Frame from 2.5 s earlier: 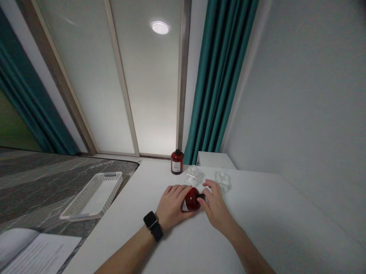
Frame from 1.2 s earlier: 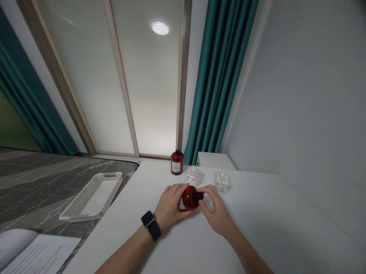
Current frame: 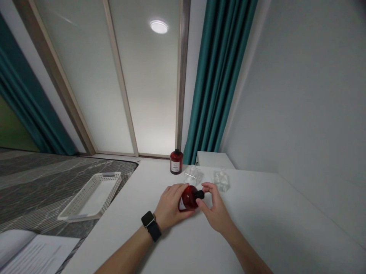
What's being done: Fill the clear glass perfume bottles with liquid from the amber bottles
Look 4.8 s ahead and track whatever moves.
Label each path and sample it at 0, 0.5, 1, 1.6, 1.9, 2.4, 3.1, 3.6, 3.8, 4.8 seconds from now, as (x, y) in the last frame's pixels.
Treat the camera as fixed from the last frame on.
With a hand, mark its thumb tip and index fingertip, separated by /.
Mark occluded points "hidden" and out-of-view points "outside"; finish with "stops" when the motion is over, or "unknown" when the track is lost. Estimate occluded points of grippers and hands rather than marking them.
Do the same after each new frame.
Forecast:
amber bottle with white label: (188, 198) (189, 198) (182, 192) (182, 199) (182, 199) (184, 196) (190, 199) stops
left hand: (191, 211)/(190, 186) (191, 211)/(191, 186) (186, 202)/(181, 180) (169, 180)/(176, 172) (168, 166)/(182, 170) (171, 180)/(177, 174) (174, 181)/(188, 180) (177, 182)/(187, 181) (175, 181)/(185, 180) (183, 184)/(186, 184)
right hand: (201, 199)/(202, 186) (202, 198)/(198, 194) (203, 196)/(201, 192) (199, 198)/(196, 187) (190, 201)/(188, 185) (190, 199)/(191, 184) (201, 195)/(198, 181) (205, 200)/(197, 181) (204, 199)/(198, 182) (213, 180)/(226, 168)

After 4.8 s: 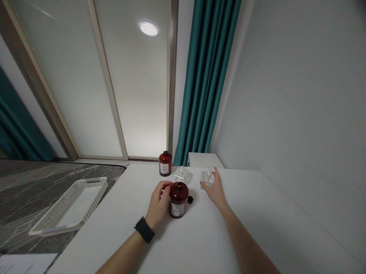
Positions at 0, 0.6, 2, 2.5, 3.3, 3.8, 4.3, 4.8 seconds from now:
amber bottle with white label: (178, 201) (178, 200) (178, 200) (178, 200) (178, 200) (179, 200) (198, 186) (197, 185)
small black bottle cap: (190, 200) (190, 200) (190, 200) (192, 199) (210, 190) stops
clear square glass perfume bottle: (207, 180) (210, 177) (153, 189) (155, 199) (155, 200) (155, 201) (155, 200) (163, 204)
clear pump top with white tube: (209, 170) (215, 164) (149, 178) (155, 188) (156, 189) (156, 190) (155, 189) (164, 193)
left hand: (170, 186)/(173, 186) (173, 193)/(173, 180) (156, 197)/(152, 179) (155, 209)/(155, 188) (156, 209)/(154, 189) (154, 209)/(153, 190) (153, 209)/(153, 191) (161, 214)/(162, 194)
right hand: (202, 181)/(214, 168) (203, 179)/(219, 158) (185, 209)/(192, 180) (191, 202)/(188, 183) (211, 191)/(210, 176) (176, 214)/(188, 181) (195, 191)/(207, 171) (199, 189)/(210, 172)

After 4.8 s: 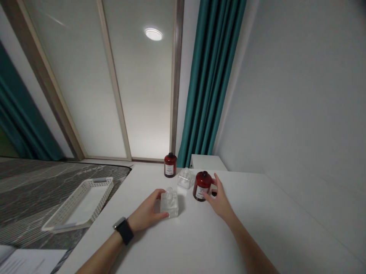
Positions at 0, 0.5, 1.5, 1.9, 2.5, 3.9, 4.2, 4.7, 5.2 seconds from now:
clear square glass perfume bottle: (169, 204) (180, 207) (180, 210) (180, 210) (180, 211) stops
clear pump top with white tube: (170, 193) (182, 195) (182, 197) (182, 197) (181, 198) stops
left hand: (167, 214)/(168, 195) (179, 220)/(179, 194) (184, 202)/(183, 201) (185, 202)/(183, 202) (182, 204)/(186, 189) (185, 209)/(186, 192) (180, 208)/(181, 184) (179, 209)/(181, 185) (180, 209)/(178, 181)
right hand: (204, 191)/(214, 174) (193, 202)/(188, 193) (184, 217)/(189, 187) (184, 218)/(190, 188) stops

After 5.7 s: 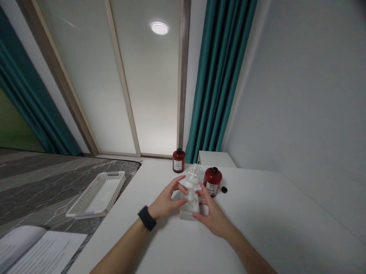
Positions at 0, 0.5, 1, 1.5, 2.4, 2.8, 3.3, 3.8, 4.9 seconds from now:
clear pump top with white tube: (190, 193) (191, 193) (192, 193) (192, 192) (189, 189) (187, 186) (183, 183) (182, 183) (176, 183)
left hand: (188, 200)/(187, 176) (190, 201)/(188, 177) (190, 200)/(188, 178) (189, 195)/(188, 179) (189, 194)/(184, 174) (188, 192)/(182, 172) (183, 188)/(181, 173) (182, 188)/(179, 173) (179, 187)/(176, 170)

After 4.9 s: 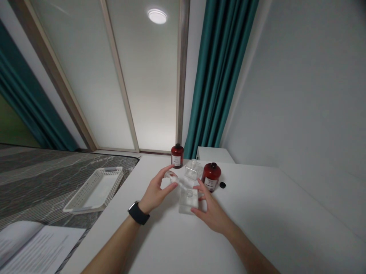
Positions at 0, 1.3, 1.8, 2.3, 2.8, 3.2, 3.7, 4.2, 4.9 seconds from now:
clear pump top with white tube: (174, 179) (173, 182) (173, 182) (173, 182) (167, 176) (165, 176) (167, 178) (166, 181) (165, 182)
left hand: (177, 183)/(174, 165) (176, 185)/(176, 169) (176, 185)/(177, 170) (176, 184)/(176, 169) (169, 176)/(168, 166) (166, 175)/(164, 174) (167, 181)/(168, 176) (164, 179)/(165, 177) (162, 189)/(162, 182)

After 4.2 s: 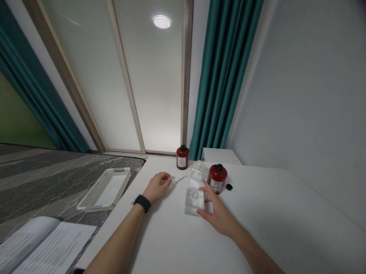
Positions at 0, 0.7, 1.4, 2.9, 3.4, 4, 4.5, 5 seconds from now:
amber bottle with white label: (217, 179) (217, 179) (217, 179) (217, 179) (217, 179) (210, 183) (202, 185) (200, 187)
clear square glass perfume bottle: (194, 202) (194, 203) (195, 203) (212, 207) (216, 207) stops
left hand: (170, 180)/(171, 178) (168, 190)/(168, 183) (167, 186)/(169, 175) (198, 176)/(201, 173) (223, 174)/(219, 158) (216, 180)/(213, 161) (206, 181)/(206, 170) (203, 187)/(202, 169)
right hand: (199, 210)/(203, 182) (200, 210)/(203, 182) (200, 210)/(204, 182) (216, 219)/(216, 186) (221, 218)/(225, 188) stops

